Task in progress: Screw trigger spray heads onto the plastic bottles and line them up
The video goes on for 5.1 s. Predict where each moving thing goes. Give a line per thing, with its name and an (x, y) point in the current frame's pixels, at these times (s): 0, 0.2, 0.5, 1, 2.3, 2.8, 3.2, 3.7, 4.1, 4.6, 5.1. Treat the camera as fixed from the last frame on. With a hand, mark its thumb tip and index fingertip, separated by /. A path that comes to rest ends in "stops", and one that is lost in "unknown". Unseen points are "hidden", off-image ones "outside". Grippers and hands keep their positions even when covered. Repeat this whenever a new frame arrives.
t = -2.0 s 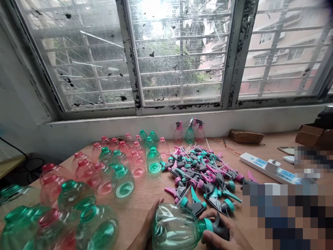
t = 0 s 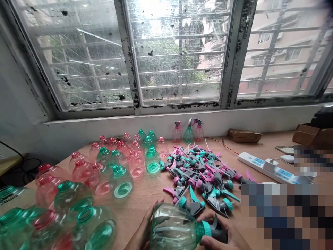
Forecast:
left hand: outside/(157, 203) (152, 243)/(157, 204) (149, 216)/(162, 202) (147, 205)/(164, 199) outside/(157, 204) (153, 231)/(161, 201) outside/(161, 200) (151, 228)/(162, 199) (155, 231)/(160, 200) outside/(163, 202) (154, 235)/(163, 207)

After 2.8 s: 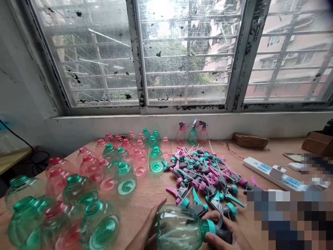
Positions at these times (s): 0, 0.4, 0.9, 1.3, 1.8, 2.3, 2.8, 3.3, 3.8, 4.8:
left hand: (156, 229)/(164, 200) (160, 249)/(164, 199) (154, 225)/(165, 198) (158, 228)/(164, 198) outside/(167, 201) (157, 233)/(166, 206) (158, 238)/(163, 202) outside/(163, 202) outside/(160, 200) outside/(162, 201)

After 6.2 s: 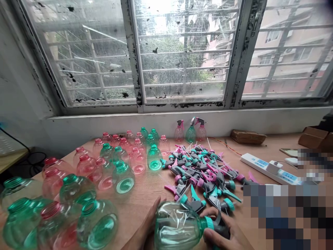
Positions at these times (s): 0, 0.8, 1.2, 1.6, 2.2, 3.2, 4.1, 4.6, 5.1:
left hand: outside/(158, 199) (160, 246)/(158, 196) outside/(157, 198) outside/(159, 199) outside/(159, 200) outside/(158, 198) outside/(157, 200) outside/(158, 199) outside/(158, 199)

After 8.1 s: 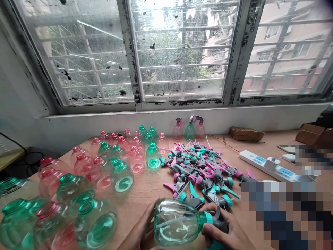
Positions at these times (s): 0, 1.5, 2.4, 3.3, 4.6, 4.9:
left hand: (161, 249)/(159, 198) (162, 249)/(159, 197) outside/(157, 198) outside/(158, 197) outside/(158, 197) (162, 249)/(158, 195)

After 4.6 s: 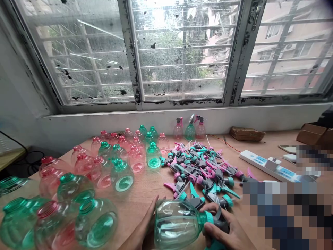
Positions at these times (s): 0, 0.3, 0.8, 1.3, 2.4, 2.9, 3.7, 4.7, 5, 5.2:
left hand: outside/(158, 197) (163, 249)/(158, 195) (160, 248)/(157, 196) outside/(157, 197) outside/(160, 197) outside/(160, 198) outside/(159, 197) outside/(160, 197) outside/(158, 196) (162, 249)/(157, 195)

